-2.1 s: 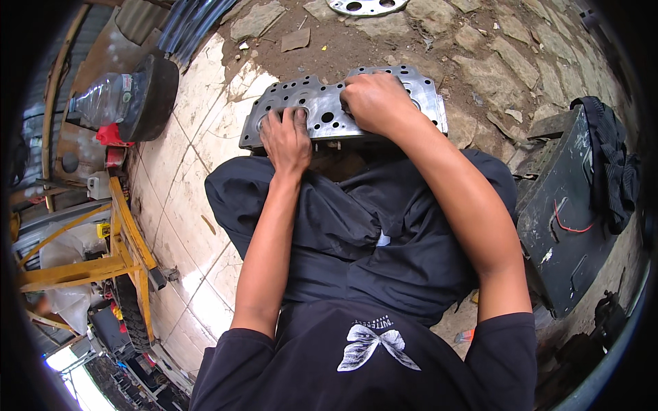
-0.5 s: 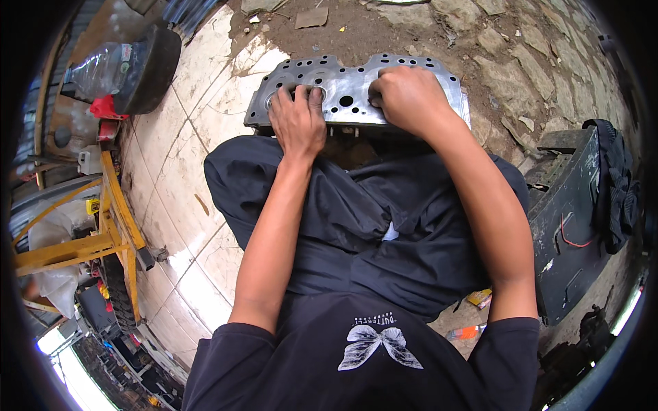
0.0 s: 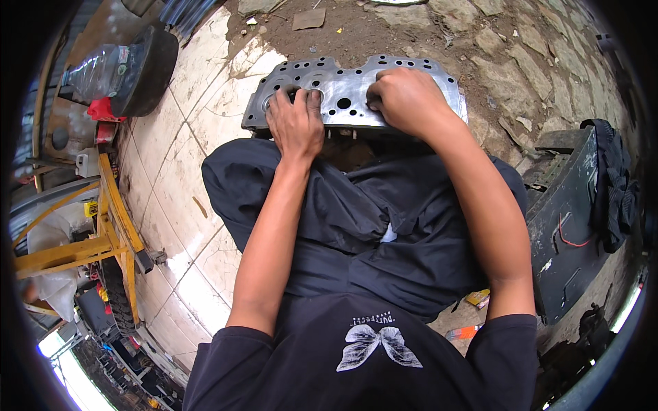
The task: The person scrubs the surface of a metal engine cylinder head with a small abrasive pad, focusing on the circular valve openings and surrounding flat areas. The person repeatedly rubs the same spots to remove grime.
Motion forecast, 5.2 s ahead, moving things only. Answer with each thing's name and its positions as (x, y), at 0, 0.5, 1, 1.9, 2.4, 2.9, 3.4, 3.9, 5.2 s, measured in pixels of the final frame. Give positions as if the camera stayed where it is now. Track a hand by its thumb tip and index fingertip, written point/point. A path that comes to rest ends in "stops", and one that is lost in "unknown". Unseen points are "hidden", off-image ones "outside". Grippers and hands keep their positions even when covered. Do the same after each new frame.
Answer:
right hand: (379, 94)/(382, 95) (376, 90)/(377, 90) (375, 86)/(379, 88) (376, 83)/(377, 81) (406, 51)/(416, 46) (372, 92)/(369, 83) (373, 93)/(370, 83) (375, 92)/(373, 81) (375, 88)/(374, 80)

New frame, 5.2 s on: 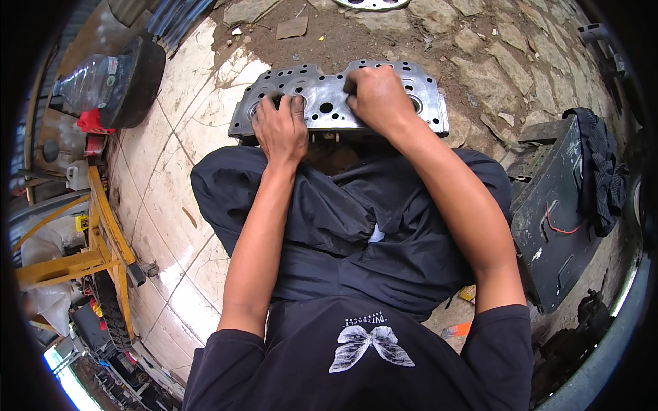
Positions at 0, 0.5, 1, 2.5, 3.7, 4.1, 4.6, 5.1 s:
small brown abrasive pad: hidden hidden hidden (402, 56) (339, 86) (337, 75) (357, 99) (343, 77)
left hand: (300, 98)/(290, 99) (299, 98)/(289, 100) (299, 97)/(289, 99) (359, 129)/(343, 98) (357, 88)/(343, 72) (336, 82)/(329, 80) (356, 102)/(351, 93) (341, 74)/(336, 73)
right hand: (356, 93)/(355, 85) (352, 98)/(350, 89) (355, 93)/(351, 87) (392, 16)/(391, 13) (337, 63)/(352, 64) (374, 29)/(368, 41) (392, 19)/(387, 31) (349, 66)/(351, 63)

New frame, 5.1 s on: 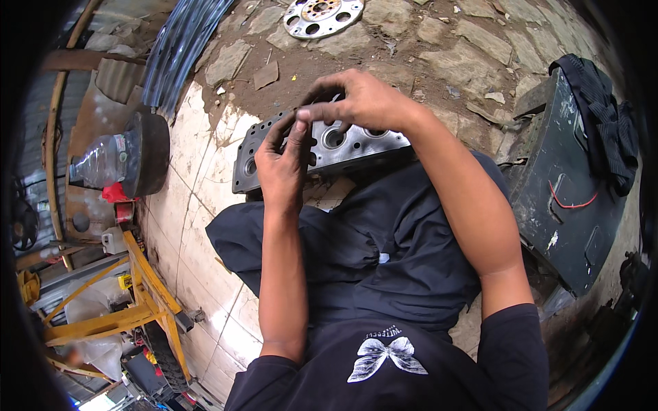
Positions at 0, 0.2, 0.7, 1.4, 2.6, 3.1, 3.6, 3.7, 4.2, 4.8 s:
small brown abrasive pad: (305, 121) (298, 140) (305, 171) (302, 172) (286, 179) (272, 168) (274, 152) (273, 151) (272, 154) (300, 160)
left hand: (301, 120)/(302, 117) (288, 132)/(293, 127) (302, 181)/(300, 164) (303, 197)/(289, 170) (282, 194)/(271, 174) (267, 178)/(255, 165) (279, 167)/(261, 142) (286, 166)/(258, 137) (275, 159)/(267, 140) (269, 141)/(287, 125)
right hand: (301, 113)/(311, 104) (291, 132)/(294, 121) (290, 142)/(285, 124) (291, 176)/(278, 143) (310, 176)/(302, 158) (288, 181)/(289, 168) (290, 172)/(288, 150) (292, 176)/(281, 149) (306, 167)/(293, 150) (289, 145)/(294, 127)

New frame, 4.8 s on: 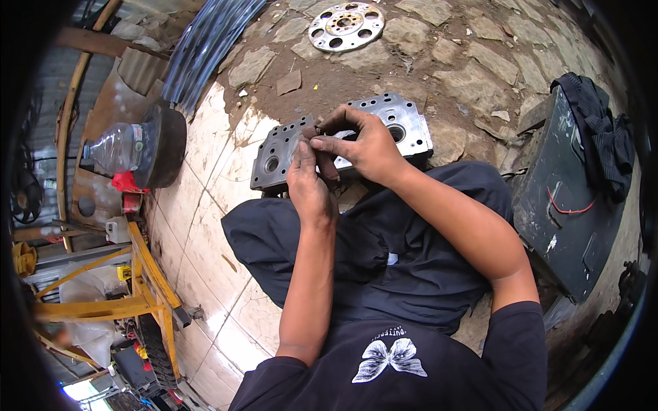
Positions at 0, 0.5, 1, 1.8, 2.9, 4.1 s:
small brown abrasive pad: (323, 159) (361, 109) hidden hidden hidden hidden
left hand: (296, 139)/(313, 127) (313, 141)/(311, 133) (329, 150)/(324, 140) unknown
right hand: (315, 144)/(320, 129) (359, 121)/(357, 108) (368, 125)/(367, 122) (359, 123)/(361, 124) (365, 127)/(363, 122) (365, 129)/(366, 122)

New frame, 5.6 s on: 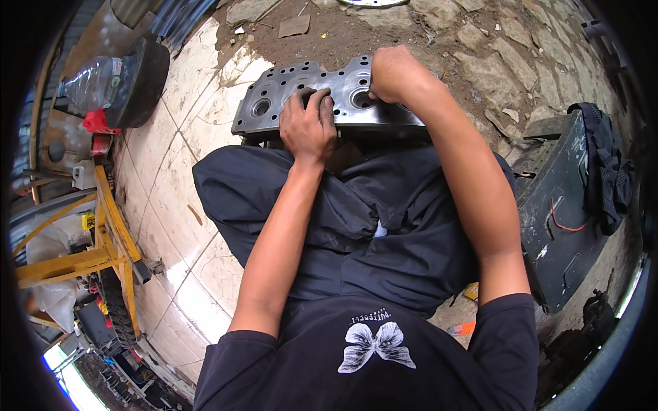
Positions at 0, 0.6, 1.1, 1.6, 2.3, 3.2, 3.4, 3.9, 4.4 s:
right hand: (378, 89)/(384, 82) (371, 86)/(383, 74) (372, 88)/(379, 78) (367, 86)/(366, 77) (368, 87)/(362, 77) (358, 91)/(360, 81) (357, 91)/(357, 82) stops

